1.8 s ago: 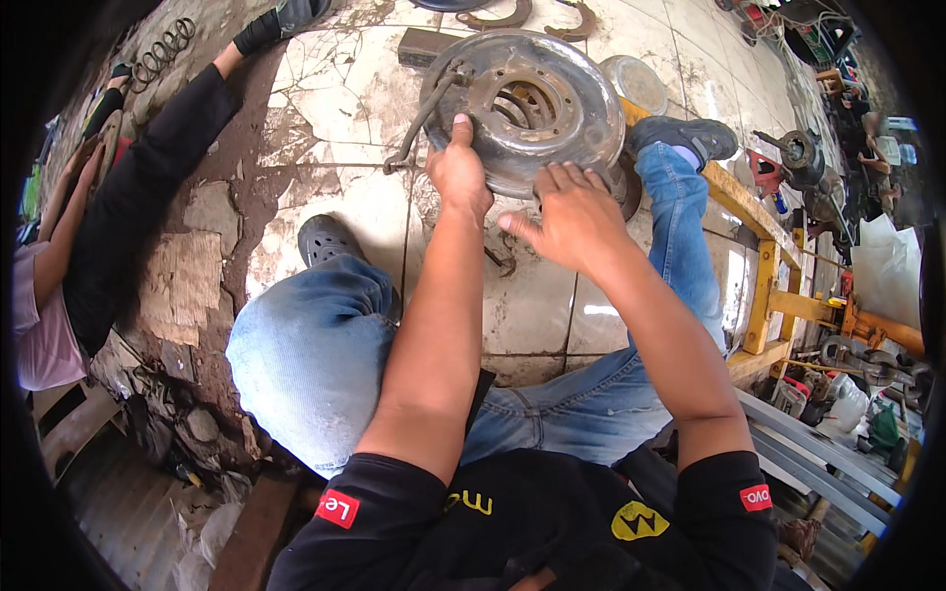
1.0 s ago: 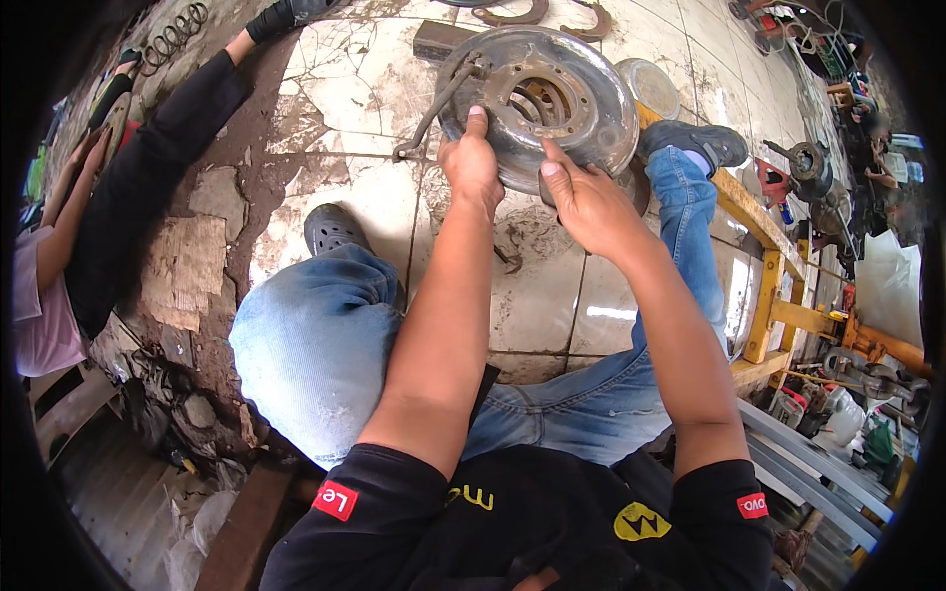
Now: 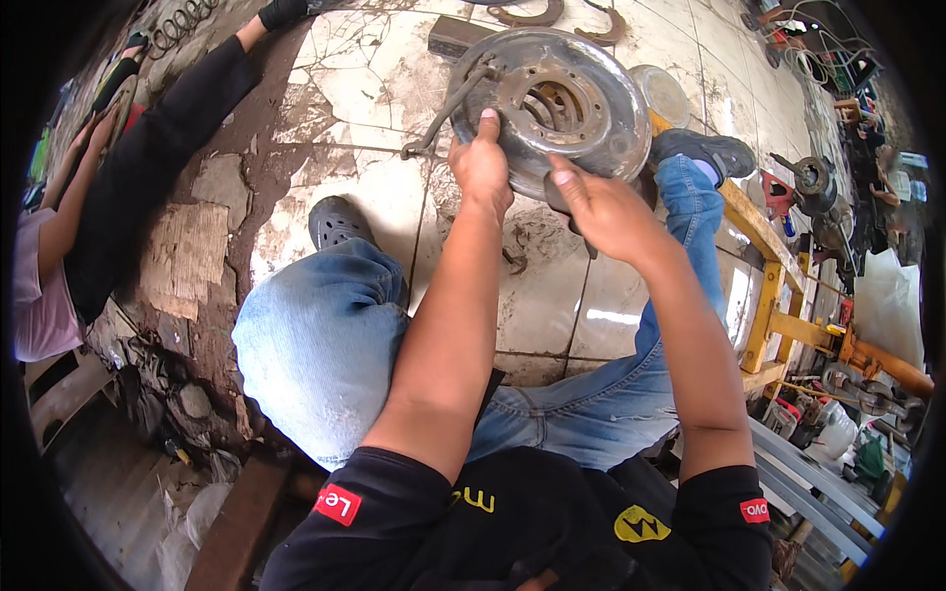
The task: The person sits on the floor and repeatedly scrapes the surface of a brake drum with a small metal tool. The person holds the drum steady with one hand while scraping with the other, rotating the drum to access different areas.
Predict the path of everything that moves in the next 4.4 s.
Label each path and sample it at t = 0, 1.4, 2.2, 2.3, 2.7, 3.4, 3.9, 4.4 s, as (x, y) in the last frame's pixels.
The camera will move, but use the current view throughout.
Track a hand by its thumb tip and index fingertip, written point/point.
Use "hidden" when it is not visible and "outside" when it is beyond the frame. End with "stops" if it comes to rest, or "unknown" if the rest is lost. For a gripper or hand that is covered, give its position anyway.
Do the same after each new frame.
small dark piece of sandpaper: (557, 191) (553, 190) (544, 218) (539, 206) (544, 210) (564, 212) stops
right hand: (556, 169)/(554, 157) (553, 183)/(557, 160) (545, 201)/(548, 174) (542, 195)/(545, 175) (544, 197)/(555, 185) (565, 201)/(568, 186) (561, 206)/(565, 179) (577, 231)/(568, 177)

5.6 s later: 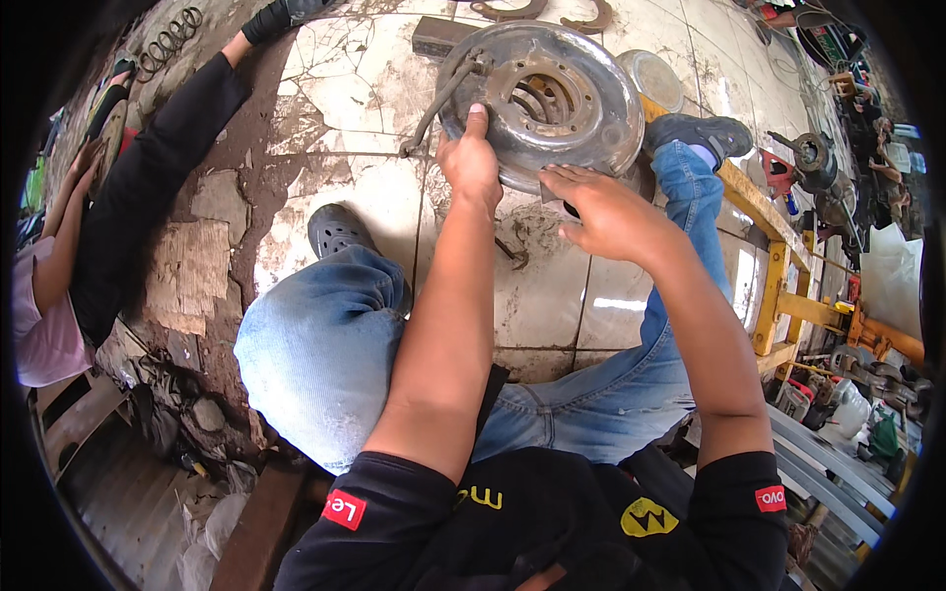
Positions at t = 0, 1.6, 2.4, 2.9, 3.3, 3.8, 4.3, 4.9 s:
small dark piece of sandpaper: (553, 191) (546, 190) (569, 183) (576, 185) (565, 182) stops
right hand: (561, 224)/(542, 172) (559, 226)/(539, 147) (559, 222)/(564, 164) (574, 223)/(564, 173) (586, 209)/(558, 171) (591, 214)/(561, 171) (589, 212)/(556, 173) (574, 214)/(554, 172)

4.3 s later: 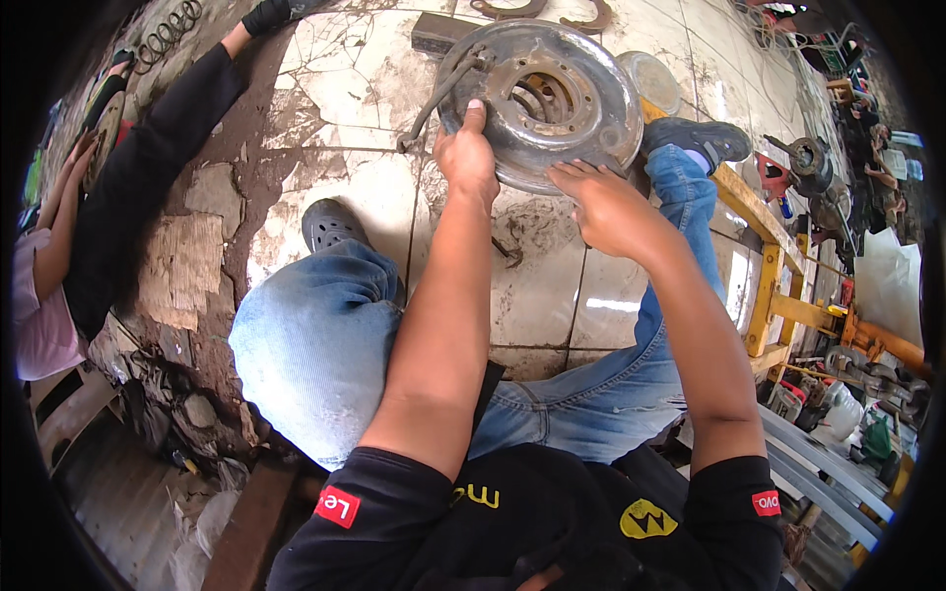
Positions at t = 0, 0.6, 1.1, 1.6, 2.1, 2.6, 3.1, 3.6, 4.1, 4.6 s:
small dark piece of sandpaper: (568, 180) (564, 184) (557, 175) (581, 178) (552, 176) (542, 188) (538, 192) (534, 179) (538, 177) (540, 190)
right hand: (585, 209)/(553, 170) (570, 210)/(551, 168) (560, 212)/(546, 166) (569, 197)/(554, 159) (539, 211)/(539, 165) (537, 213)/(535, 167) (528, 208)/(533, 171) (521, 209)/(530, 171) (520, 213)/(531, 170) (529, 226)/(538, 167)

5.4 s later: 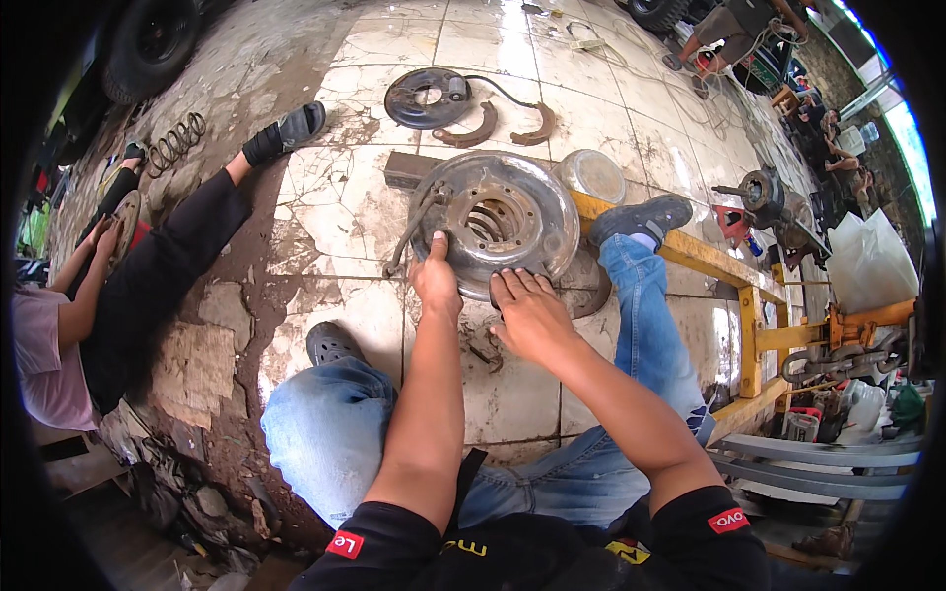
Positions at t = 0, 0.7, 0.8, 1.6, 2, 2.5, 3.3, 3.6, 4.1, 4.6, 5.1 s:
round metal brake backing plate: (494, 225) (496, 227) (496, 224) (494, 227) (494, 226) (493, 236) (491, 235) (498, 238) stops
small dark piece of sandpaper: (501, 291) (501, 300) (500, 295) (504, 286) (506, 290) (516, 307) (551, 289) (545, 297) (537, 309) stops
left hand: (437, 234)/(429, 244) (434, 235)/(427, 243) (436, 234)/(427, 244) (435, 231)/(449, 230) (426, 232)/(447, 232) (431, 255)/(449, 250) (428, 254)/(444, 249) (429, 257)/(443, 252) (433, 261)/(448, 259) stops
right hand: (502, 328)/(500, 279) (496, 328)/(498, 287) (495, 326)/(497, 286) (497, 313)/(491, 280) (494, 329)/(499, 280) (507, 342)/(510, 293) (537, 328)/(534, 286) (528, 337)/(526, 292) (525, 347)/(526, 300) stops

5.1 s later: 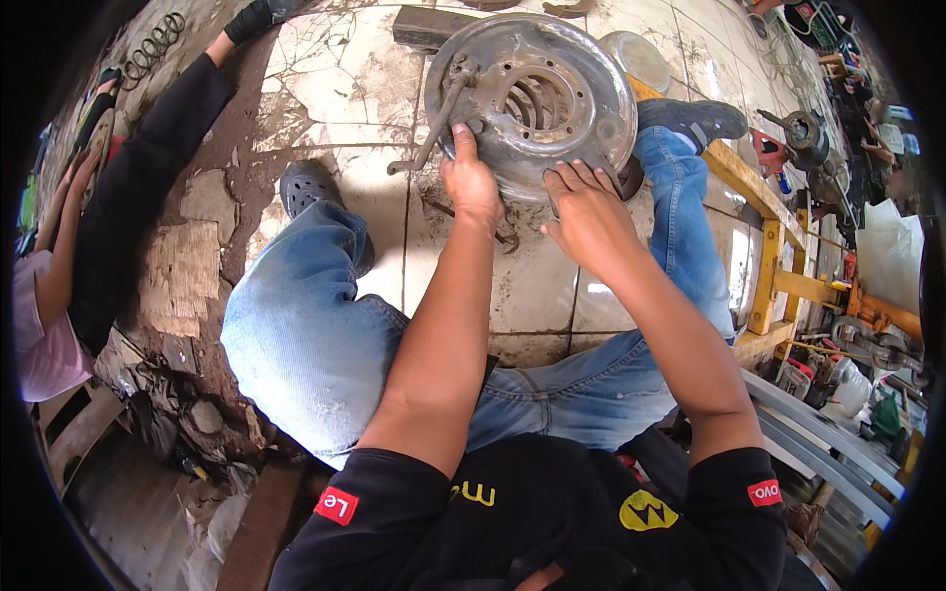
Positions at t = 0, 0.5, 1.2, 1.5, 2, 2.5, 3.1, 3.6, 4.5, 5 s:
small dark piece of sandpaper: (573, 179) (576, 181) (577, 182) (579, 183) (569, 179) (586, 167) (591, 168) (600, 167) (606, 166) (614, 184)
right hand: (552, 234)/(556, 177) (546, 237)/(553, 184) (543, 238)/(546, 179) (542, 241)/(544, 185) (558, 221)/(541, 181) (573, 212)/(553, 174) (574, 211)/(558, 175) (592, 207)/(564, 171) (600, 206)/(578, 173) (609, 217)/(585, 180)

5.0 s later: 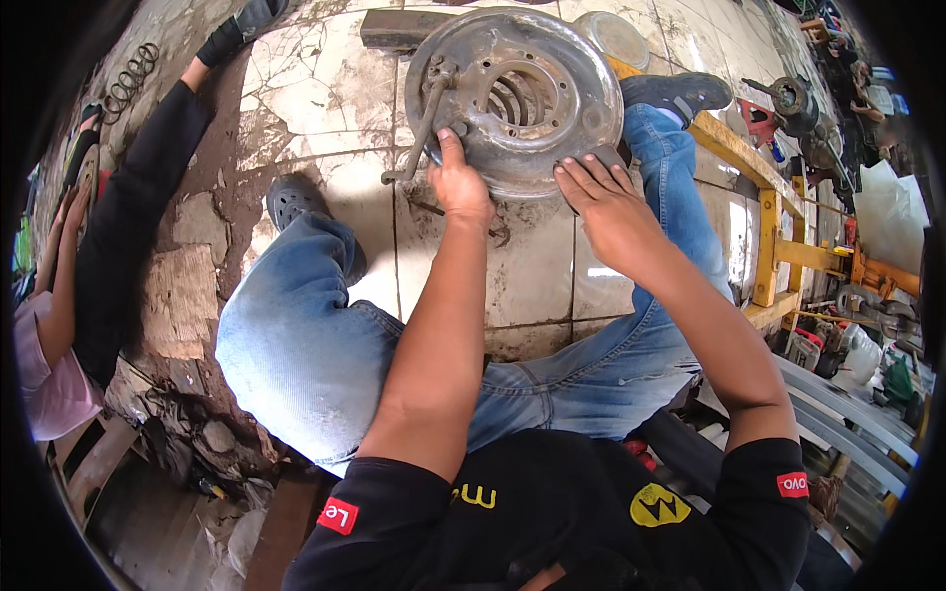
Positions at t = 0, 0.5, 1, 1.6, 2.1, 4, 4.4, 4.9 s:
small dark piece of sandpaper: (594, 164) (598, 160) (601, 155) (605, 147) (603, 141) (595, 145) (616, 123) (574, 166)

